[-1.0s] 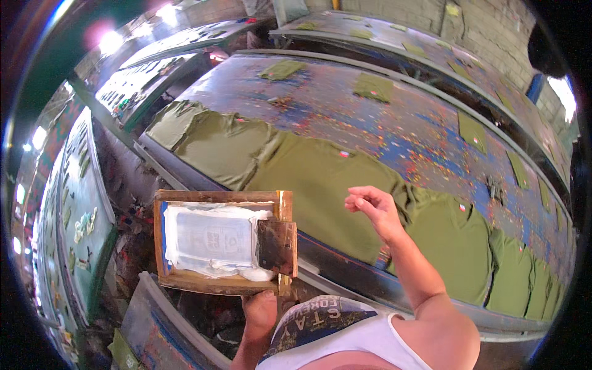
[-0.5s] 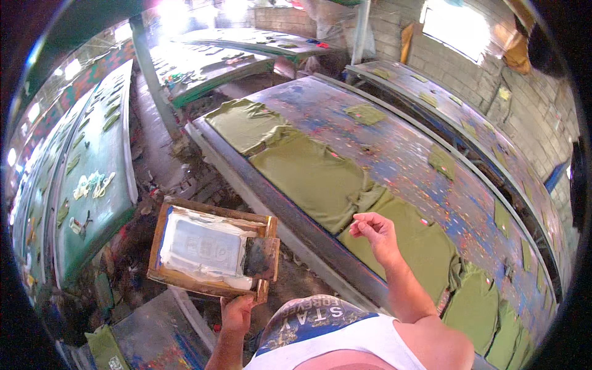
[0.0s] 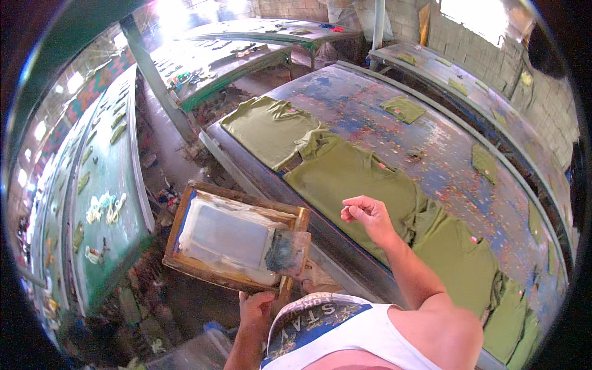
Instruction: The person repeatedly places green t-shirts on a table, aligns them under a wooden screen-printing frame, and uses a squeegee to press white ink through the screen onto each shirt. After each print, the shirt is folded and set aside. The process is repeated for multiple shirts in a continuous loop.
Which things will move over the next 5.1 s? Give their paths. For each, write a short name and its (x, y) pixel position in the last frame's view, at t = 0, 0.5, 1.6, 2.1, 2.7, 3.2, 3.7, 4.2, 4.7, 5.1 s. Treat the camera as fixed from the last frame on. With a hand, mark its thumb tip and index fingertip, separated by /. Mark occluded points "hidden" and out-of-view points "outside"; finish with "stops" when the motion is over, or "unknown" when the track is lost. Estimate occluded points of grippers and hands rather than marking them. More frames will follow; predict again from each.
wooden screen-printing frame: (236, 240) (288, 170) (377, 212) (366, 197) (364, 214) (375, 246) (396, 255) (351, 199) (282, 141) (279, 145)
wooden squeegee: (288, 253) (319, 210) (324, 239) (318, 213) (313, 230) (323, 258) (341, 282) (304, 228) (254, 162) (255, 166)
left hand: (269, 298)/(262, 282) (281, 228)/(288, 214) (309, 143)/(318, 128) (315, 149)/(321, 140) (331, 166)/(341, 151) (335, 194)/(350, 178) (325, 190)/(341, 170) (265, 139)/(273, 125) (259, 139)/(268, 130) (258, 145)/(266, 131)
right hand: (350, 207)/(343, 204) (345, 179)/(342, 174) (338, 253)/(356, 253) (333, 241)/(354, 241) (331, 263)/(352, 261) (338, 293)/(359, 292) (344, 297)/(365, 302) (302, 241)/(325, 244) (277, 169)/(292, 171) (280, 173)/(291, 171)

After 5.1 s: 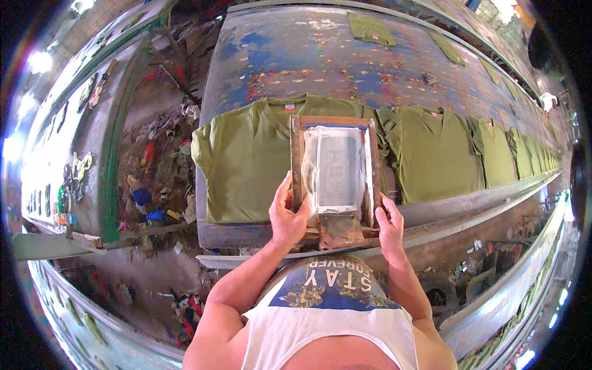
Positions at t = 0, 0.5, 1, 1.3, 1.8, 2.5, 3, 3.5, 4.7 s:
wooden squeegee: (340, 229) (345, 227) (336, 226) (334, 226) (334, 223) (338, 220) (336, 224) (333, 205) (330, 219)
left hand: (306, 203)/(290, 174) (308, 196)/(294, 170) (300, 199)/(287, 174) (296, 201)/(283, 175) (295, 201)/(282, 175) (296, 200)/(283, 175) (296, 195)/(282, 173) (289, 180)/(279, 164) (290, 173)/(282, 161)
right hand: (377, 208)/(376, 193) (379, 202)/(379, 190) (369, 204)/(371, 191) (367, 205)/(371, 192) (352, 238)/(350, 219) (358, 227)/(345, 213) (347, 237)/(339, 221) (344, 216)/(334, 201) (343, 226)/(333, 216)

